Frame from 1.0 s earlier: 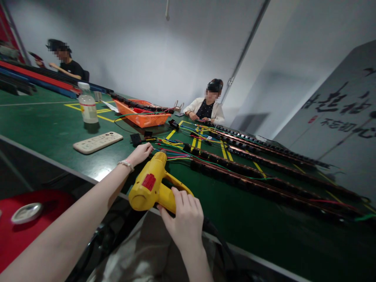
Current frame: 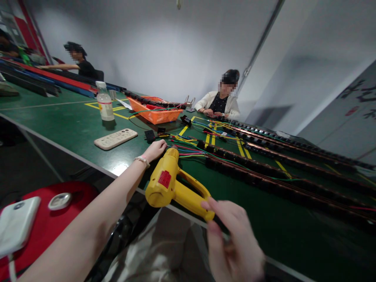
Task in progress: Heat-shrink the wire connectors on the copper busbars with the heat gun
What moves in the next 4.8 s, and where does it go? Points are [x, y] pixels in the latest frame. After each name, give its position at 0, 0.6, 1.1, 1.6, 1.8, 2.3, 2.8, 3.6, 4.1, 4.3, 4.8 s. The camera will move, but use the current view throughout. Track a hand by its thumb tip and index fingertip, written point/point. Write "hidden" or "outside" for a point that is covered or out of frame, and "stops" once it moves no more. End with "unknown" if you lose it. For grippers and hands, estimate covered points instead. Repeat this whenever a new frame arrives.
yellow heat gun: [173, 184] [181, 184] [195, 187] [176, 183] [168, 181] [165, 182] [189, 184] [175, 181] [161, 177] [161, 177] [177, 183]

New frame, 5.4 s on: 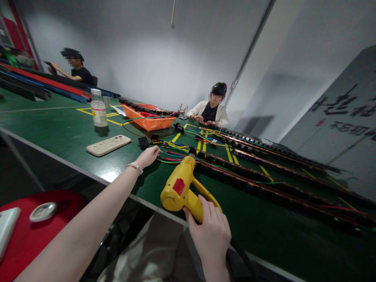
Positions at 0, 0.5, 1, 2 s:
yellow heat gun: [183, 188] [162, 185] [152, 184] [185, 191]
right hand: [188, 207]/[200, 197] [166, 202]/[178, 190] [159, 202]/[172, 189] [195, 210]/[205, 198]

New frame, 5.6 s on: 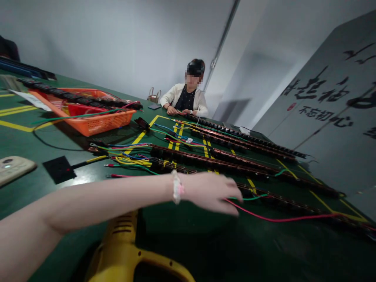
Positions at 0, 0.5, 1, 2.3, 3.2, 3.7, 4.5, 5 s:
yellow heat gun: [122, 257] [120, 239] [109, 255] outside outside outside outside outside
black module with yellow-sleeved lead: [60, 169] [60, 169] [60, 169] outside [73, 223] [91, 207] [88, 204] [86, 199]

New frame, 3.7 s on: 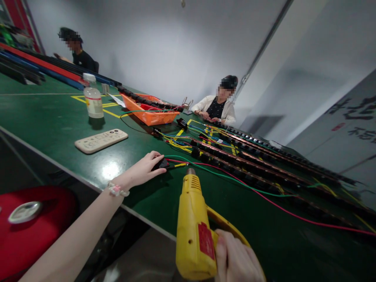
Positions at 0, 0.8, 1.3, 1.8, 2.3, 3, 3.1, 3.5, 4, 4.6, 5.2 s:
yellow heat gun: [197, 229] [184, 221] [192, 210] [181, 213] [190, 211] [193, 210] [191, 211] [179, 217] [184, 219] [203, 215] [182, 218]
black module with yellow-sleeved lead: [164, 164] [162, 162] [160, 159] [156, 158] [154, 156] [159, 159] stops
left hand: [165, 168]/[166, 158] [161, 164]/[165, 159] [157, 162]/[165, 151] [155, 162]/[163, 153] [152, 162]/[160, 153] [156, 164]/[163, 155] stops
right hand: [221, 240]/[215, 233] [207, 224]/[200, 223] [189, 236]/[202, 204] [163, 242]/[189, 207] [177, 242]/[198, 206] [183, 246]/[204, 211] [178, 248]/[202, 212] [164, 266]/[193, 216] [174, 275]/[200, 217] [196, 252]/[218, 217] [168, 269]/[196, 218]

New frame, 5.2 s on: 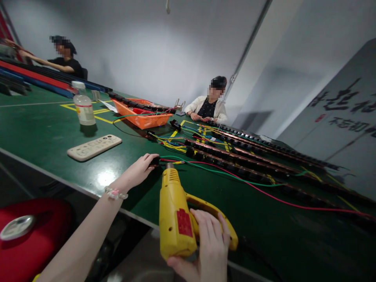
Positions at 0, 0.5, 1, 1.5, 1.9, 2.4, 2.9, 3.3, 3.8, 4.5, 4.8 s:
yellow heat gun: [179, 215] [178, 216] [199, 212] [199, 213] [182, 213] [162, 219] [174, 215] [181, 215] [196, 208] [176, 214] [181, 211]
right hand: [167, 263]/[192, 212] [168, 267]/[191, 212] [192, 251]/[213, 213] [186, 243]/[212, 215] [163, 245]/[196, 214] [140, 270]/[177, 215] [164, 261]/[190, 211] [175, 261]/[197, 211] [189, 240]/[209, 208] [164, 261]/[189, 212] [174, 254]/[194, 209]

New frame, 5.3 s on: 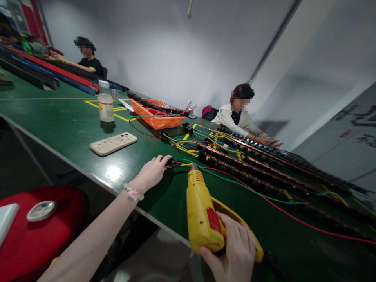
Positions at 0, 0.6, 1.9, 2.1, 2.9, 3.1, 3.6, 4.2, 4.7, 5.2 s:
yellow heat gun: [206, 213] [198, 218] [208, 217] [209, 217] [196, 222] [199, 218] [202, 210] [198, 220] [198, 220] [204, 209]
left hand: [165, 167]/[171, 158] [169, 166]/[173, 150] [167, 164]/[175, 160] [170, 167]/[176, 159] [171, 165]/[176, 160] [171, 165]/[174, 162] [172, 165]/[176, 163] [169, 165]/[175, 160] [173, 169]/[176, 163] [172, 169]/[176, 162]
right hand: [199, 247]/[218, 216] [187, 259]/[211, 219] [197, 253]/[221, 219] [198, 253]/[220, 219] [186, 269]/[209, 221] [189, 260]/[211, 218] [191, 238]/[213, 210] [187, 264]/[211, 221] [187, 267]/[212, 221] [194, 239]/[216, 212]

